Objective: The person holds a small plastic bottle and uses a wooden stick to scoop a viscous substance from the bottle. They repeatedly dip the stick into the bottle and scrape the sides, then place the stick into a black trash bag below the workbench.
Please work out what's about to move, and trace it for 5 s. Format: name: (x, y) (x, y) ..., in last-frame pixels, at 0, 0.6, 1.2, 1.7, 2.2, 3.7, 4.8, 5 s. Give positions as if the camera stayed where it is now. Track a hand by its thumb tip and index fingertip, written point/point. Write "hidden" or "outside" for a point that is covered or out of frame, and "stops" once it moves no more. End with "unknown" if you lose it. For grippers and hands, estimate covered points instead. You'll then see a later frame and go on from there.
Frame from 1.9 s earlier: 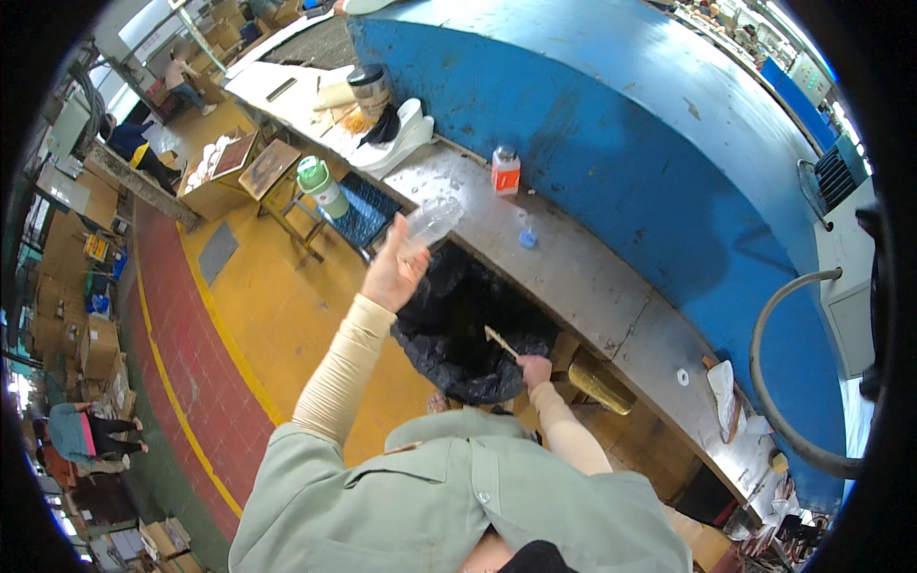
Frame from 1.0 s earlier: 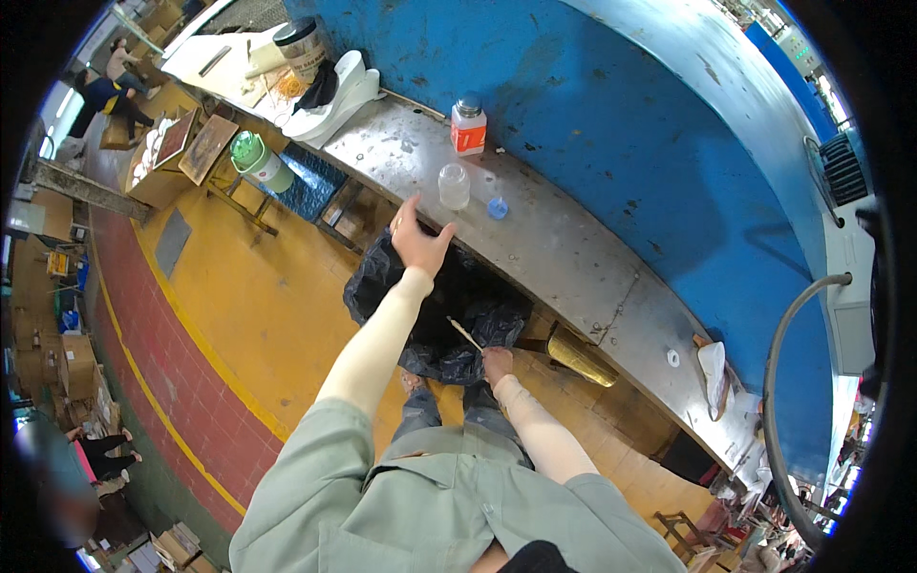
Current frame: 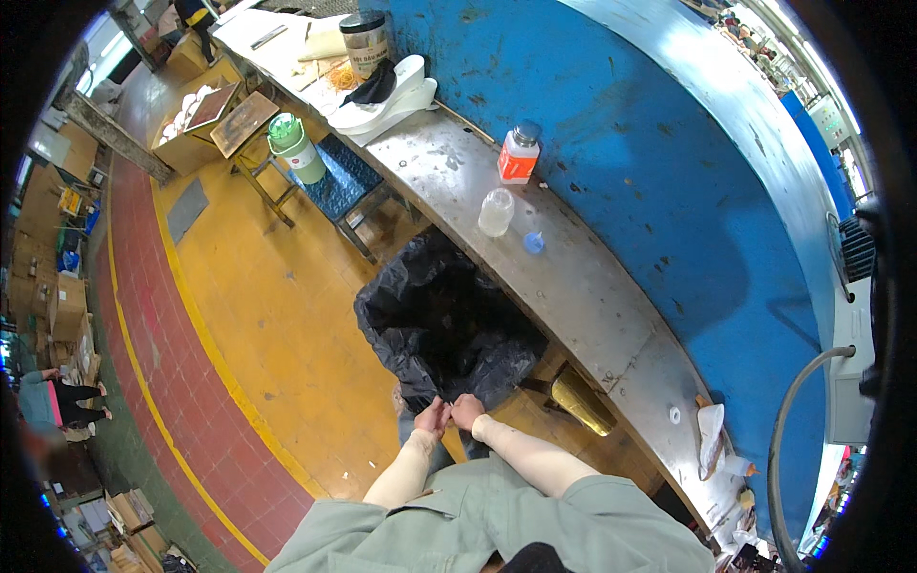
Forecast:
clear plastic bottle: (496, 213) (496, 213) (496, 213) (491, 208) (373, 257) (98, 184) (91, 114) (85, 120)
thin wooden stick: (447, 405) (462, 411) (573, 363) (558, 350) (502, 301) (275, 111) (136, 99) (133, 107)
left hand: (434, 394)/(445, 398) (445, 388)/(447, 386) (405, 356)/(395, 355) (503, 227)/(478, 197) (414, 269)/(370, 230) (111, 200)/(136, 178) (102, 135)/(117, 108) (98, 139)/(109, 112)
right hand: (449, 407)/(455, 408) (467, 415)/(469, 417) (558, 400)/(554, 401) (546, 385)/(546, 382) (502, 345)/(509, 345) (286, 147)/(286, 148) (149, 79)/(148, 78) (145, 87)/(142, 85)

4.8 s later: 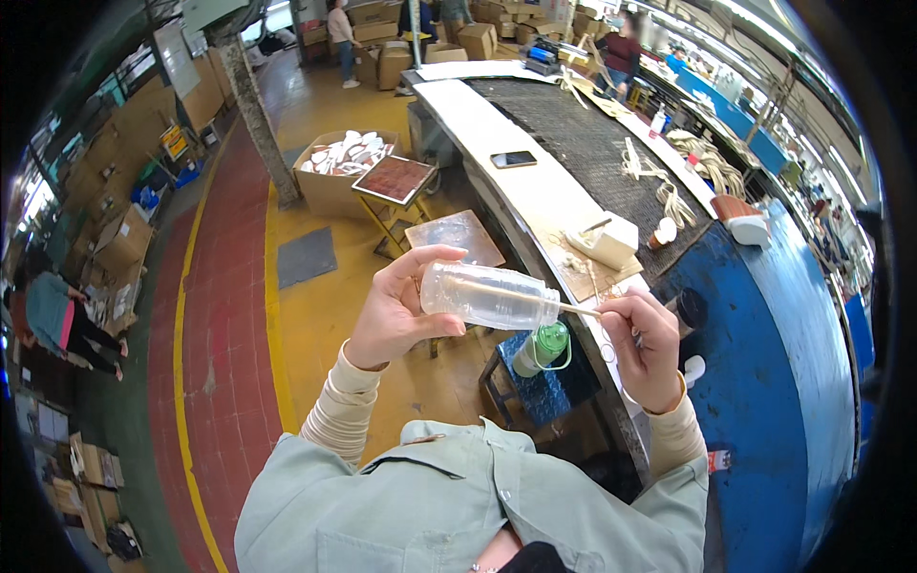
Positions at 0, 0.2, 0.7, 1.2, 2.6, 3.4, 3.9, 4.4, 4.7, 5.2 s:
clear plastic bottle: (489, 297) (465, 291) (484, 227) (566, 183) (558, 237) (558, 238) (570, 240) (574, 238) (571, 236) (579, 233)
thin wooden stick: (537, 299) (530, 313) (569, 282) (588, 233) (594, 271) (574, 277) (589, 278) (594, 276) (594, 272) (601, 275)
left hand: (464, 333)/(462, 252) (447, 329)/(444, 246) (447, 259)/(441, 149) (524, 170)/(518, 85) (570, 214)/(536, 161) (574, 229)/(536, 165) (589, 225)/(550, 166) (593, 225)/(553, 165) (592, 232)/(555, 159) (601, 233)/(555, 153)
right hand: (604, 320)/(604, 318) (587, 321)/(592, 320) (601, 302)/(607, 297) (621, 284)/(616, 291) (606, 318)/(598, 326) (593, 313)/(591, 317) (612, 313)/(598, 319) (609, 309)/(610, 302) (600, 319)/(604, 313) (613, 323)/(597, 332)

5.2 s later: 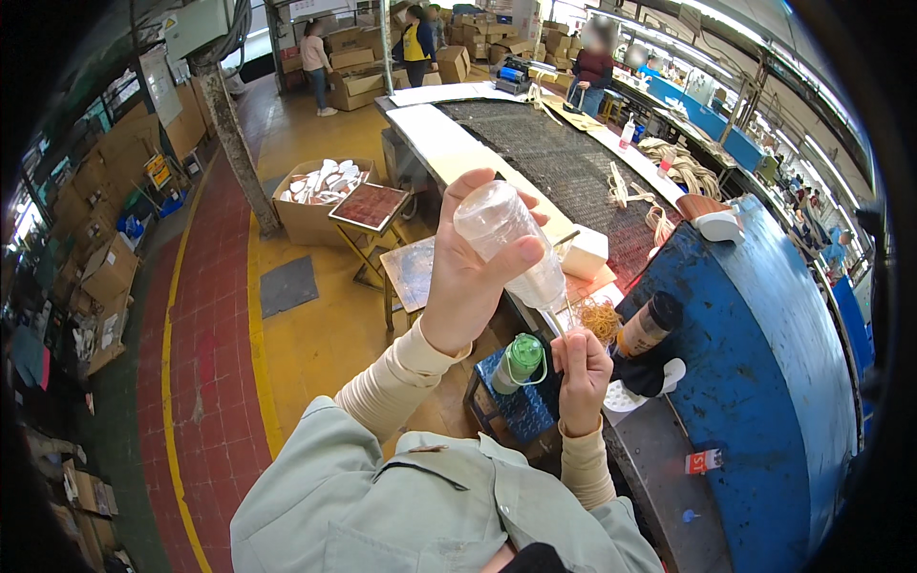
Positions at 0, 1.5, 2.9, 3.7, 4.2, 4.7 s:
clear plastic bottle: (512, 246) (525, 262) (502, 257) (497, 240) (479, 216) (488, 220)
thin wooden stick: (557, 289) (543, 310) (534, 307) (538, 287) (542, 279) (546, 282)
left hand: (537, 244)/(492, 172) (550, 272)/(515, 188) (517, 249)/(484, 188) (445, 218)/(456, 164) (422, 194)/(455, 159) (428, 195)/(461, 154)
right hand: (573, 335)/(558, 346) (552, 341)/(552, 340) (560, 337)/(548, 348) (561, 322)/(556, 327) (560, 312)/(566, 301) (561, 318)/(568, 309)

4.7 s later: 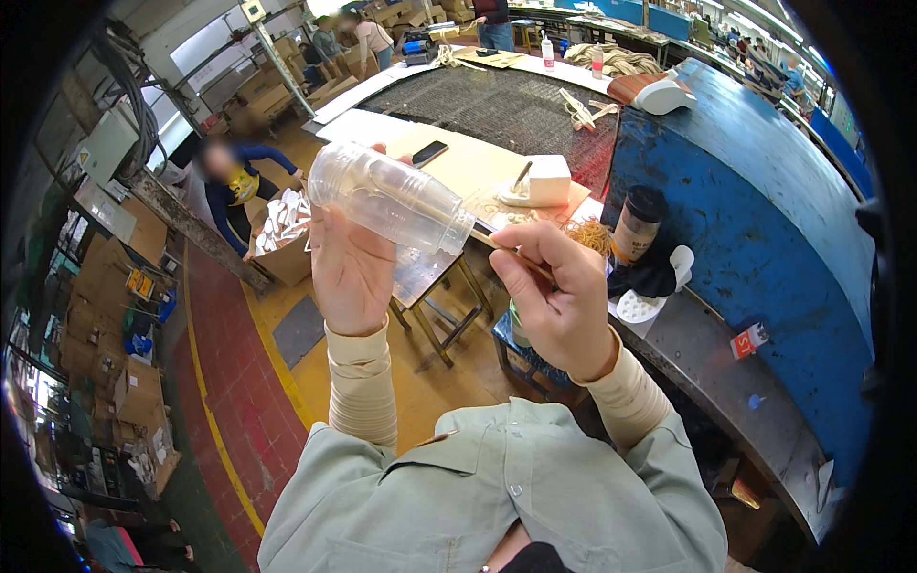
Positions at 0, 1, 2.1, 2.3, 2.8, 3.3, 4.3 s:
clear plastic bottle: (390, 198) (381, 178) (409, 164) (399, 150) (390, 140) (412, 146) (438, 169)
thin wooden stick: (468, 231) (443, 216) (454, 212) (454, 210) (470, 207) (476, 194) (486, 212)
left hand: (319, 205)/(338, 151) (308, 200)/(302, 124) (354, 207)/(333, 92) (340, 192)/(321, 78) (323, 162)/(315, 67) (357, 178)/(334, 70) (389, 200)/(371, 90)
right hand: (501, 259)/(503, 247) (511, 253)/(496, 282) (498, 254)/(492, 237) (501, 263)/(504, 248) (524, 262)/(533, 247) (516, 251)/(508, 245) (535, 251)/(530, 235)

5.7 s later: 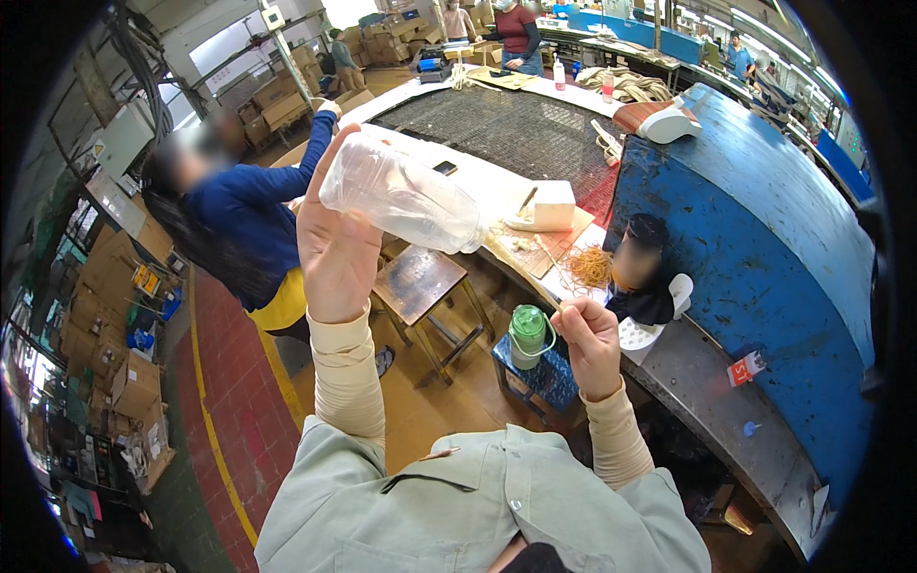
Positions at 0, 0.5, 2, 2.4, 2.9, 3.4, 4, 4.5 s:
clear plastic bottle: (403, 192) (419, 172) (795, 409) (724, 392) (697, 375) stops
thin wooden stick: (517, 272) (561, 265) (670, 511) (657, 512) (650, 500) (619, 508) (599, 506) (597, 521)
left hand: (353, 212)/(349, 134) (377, 199)/(348, 115) (766, 403)/(776, 368) (707, 399)/(709, 388) (680, 389)/(680, 361) (580, 503)/(562, 505) (592, 495)/(593, 502) (588, 505)/(588, 510)
right hand: (569, 308)/(557, 318) (591, 308)/(575, 318) (661, 528)/(653, 530) (652, 528)/(645, 531) (644, 518)/(638, 520) (614, 518)/(611, 519) (600, 512)/(595, 516) (597, 524)/(595, 526)

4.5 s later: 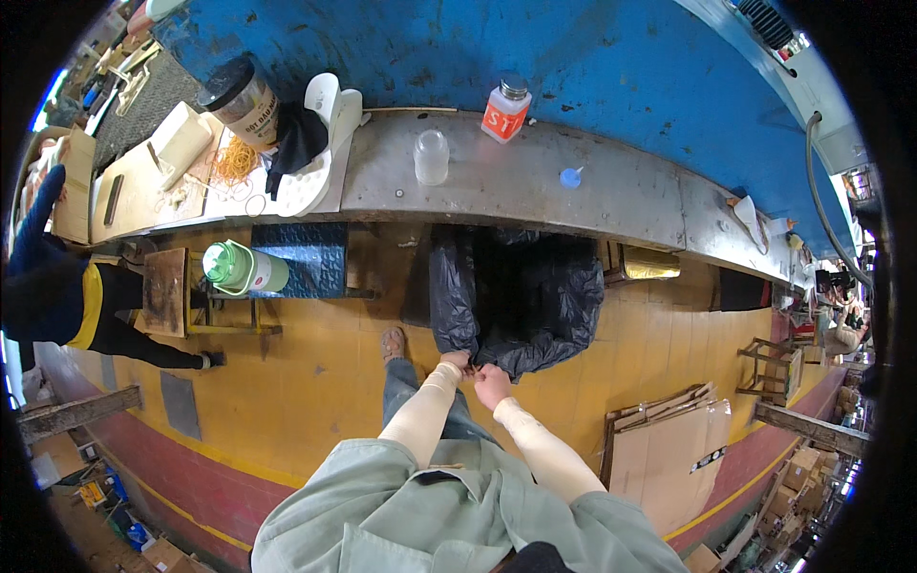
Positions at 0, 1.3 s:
thin wooden stick: (476, 370) (454, 303)
left hand: (467, 348)/(470, 353) (438, 333)/(450, 332)
right hand: (478, 373)/(479, 375) (445, 341)/(446, 342)

